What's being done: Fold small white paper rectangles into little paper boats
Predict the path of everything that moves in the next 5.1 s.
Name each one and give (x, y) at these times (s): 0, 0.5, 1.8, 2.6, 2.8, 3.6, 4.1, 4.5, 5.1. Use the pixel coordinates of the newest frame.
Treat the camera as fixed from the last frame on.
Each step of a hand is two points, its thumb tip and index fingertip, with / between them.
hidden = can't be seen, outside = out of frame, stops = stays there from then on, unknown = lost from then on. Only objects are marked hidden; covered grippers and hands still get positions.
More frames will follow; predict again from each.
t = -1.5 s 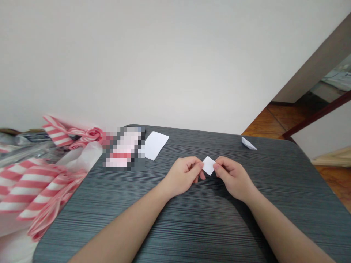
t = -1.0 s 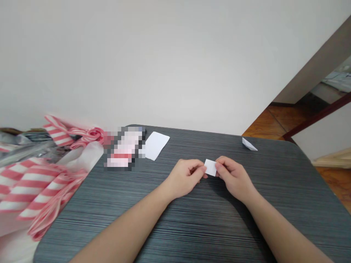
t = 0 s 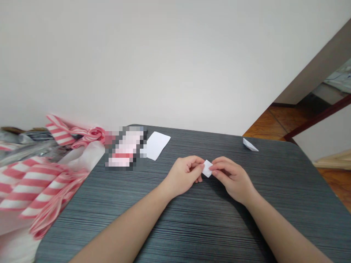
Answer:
left hand: (205, 166)/(208, 168) (207, 167)/(209, 170) (207, 168)/(208, 171) (207, 169)/(209, 173) (207, 168)/(208, 171) (206, 165)/(208, 177) (208, 170)/(208, 182) (211, 173)/(208, 181) (208, 171)/(206, 183)
right hand: (213, 172)/(209, 172) (214, 172)/(209, 173) (212, 168)/(212, 174) (213, 169)/(215, 180) (213, 168)/(215, 178) (214, 168)/(217, 176) (211, 171)/(213, 180) stops

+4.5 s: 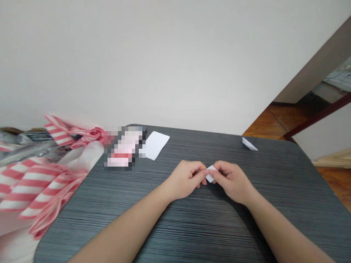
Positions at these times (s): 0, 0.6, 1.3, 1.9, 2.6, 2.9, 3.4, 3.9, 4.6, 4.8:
folded white paper: (211, 173) (209, 173) (209, 169) (208, 167) (207, 165) (204, 166) (208, 174) (206, 169) stops
left hand: (210, 173)/(208, 181) (208, 171)/(205, 183) (204, 166)/(201, 178) (204, 165)/(201, 178) (205, 167)/(205, 168) (205, 166)/(204, 174) (206, 171)/(206, 181) (204, 165)/(204, 176) (204, 164)/(205, 171) (204, 165)/(206, 171)
right hand: (210, 172)/(214, 181) (211, 172)/(215, 181) (214, 168)/(216, 178) (215, 167)/(218, 177) (214, 172)/(212, 175) (212, 174)/(207, 177) (211, 174)/(210, 173) (214, 171)/(208, 171) (210, 177)/(204, 172) (210, 176)/(205, 172)

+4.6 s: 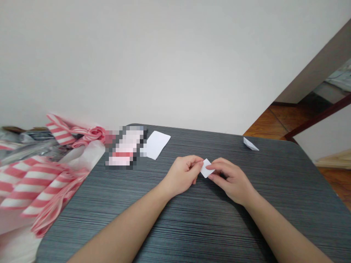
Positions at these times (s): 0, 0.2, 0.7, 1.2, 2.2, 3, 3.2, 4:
left hand: (205, 163)/(206, 170) (205, 164)/(207, 170) (205, 165)/(207, 172) (207, 167)/(210, 171) (208, 170)/(209, 174) (208, 169)/(208, 174) (208, 169)/(209, 175) (210, 171)/(208, 181)
right hand: (211, 176)/(205, 171) (211, 175)/(206, 171) (213, 172)/(208, 174) (213, 170)/(211, 173) (214, 168)/(213, 176) (212, 170)/(213, 177) (212, 171)/(209, 175) (212, 170)/(214, 179)

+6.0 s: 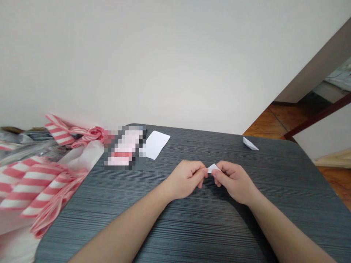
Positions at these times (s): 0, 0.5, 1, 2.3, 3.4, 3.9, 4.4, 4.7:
left hand: (206, 171)/(206, 181) (207, 172)/(207, 182) (205, 167)/(202, 181) (204, 166)/(208, 167) (211, 177)/(211, 174) (210, 171)/(210, 169) (208, 170)/(208, 161) (210, 170)/(207, 161)
right hand: (212, 172)/(216, 182) (213, 169)/(217, 179) (213, 168)/(215, 178) (215, 168)/(218, 177) (210, 174)/(210, 170) (213, 170)/(209, 167) (216, 169)/(206, 167) (215, 171)/(204, 170)

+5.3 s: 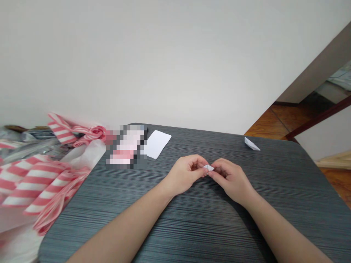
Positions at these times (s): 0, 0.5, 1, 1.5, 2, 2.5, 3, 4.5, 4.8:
folded white paper: (208, 169) (210, 169) (213, 167) (212, 167) (211, 169) (211, 170) (209, 172) (211, 164) (211, 162)
left hand: (210, 171)/(208, 169) (209, 171)/(209, 169) (210, 170)/(210, 174) (209, 168)/(207, 176) (210, 169)/(208, 176) (211, 170)/(209, 176) (208, 169)/(208, 177) (204, 160)/(206, 162) (203, 157)/(203, 160)
right hand: (210, 173)/(210, 173) (209, 173)/(210, 176) (212, 170)/(215, 178) (211, 172)/(214, 180) (210, 173)/(216, 182) (211, 172)/(217, 183) (211, 172)/(213, 181) (219, 164)/(216, 164) (222, 163)/(219, 162)

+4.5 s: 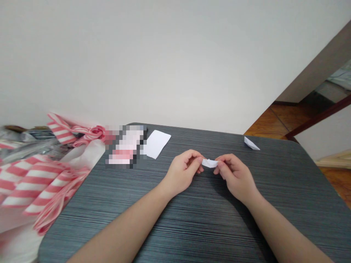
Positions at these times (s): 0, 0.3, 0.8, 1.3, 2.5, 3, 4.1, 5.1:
left hand: (204, 159)/(205, 161) (203, 156)/(202, 159) (210, 169)/(210, 163) (208, 163)/(206, 168) (209, 170)/(208, 175) (210, 170)/(208, 177) (210, 168)/(208, 175) (205, 162)/(203, 176)
right hand: (219, 163)/(216, 163) (221, 162)/(218, 161) (220, 163)/(218, 164) (219, 164)/(216, 165) (211, 171)/(211, 178) (211, 171)/(213, 179) (212, 171)/(213, 178) (217, 164)/(213, 174)

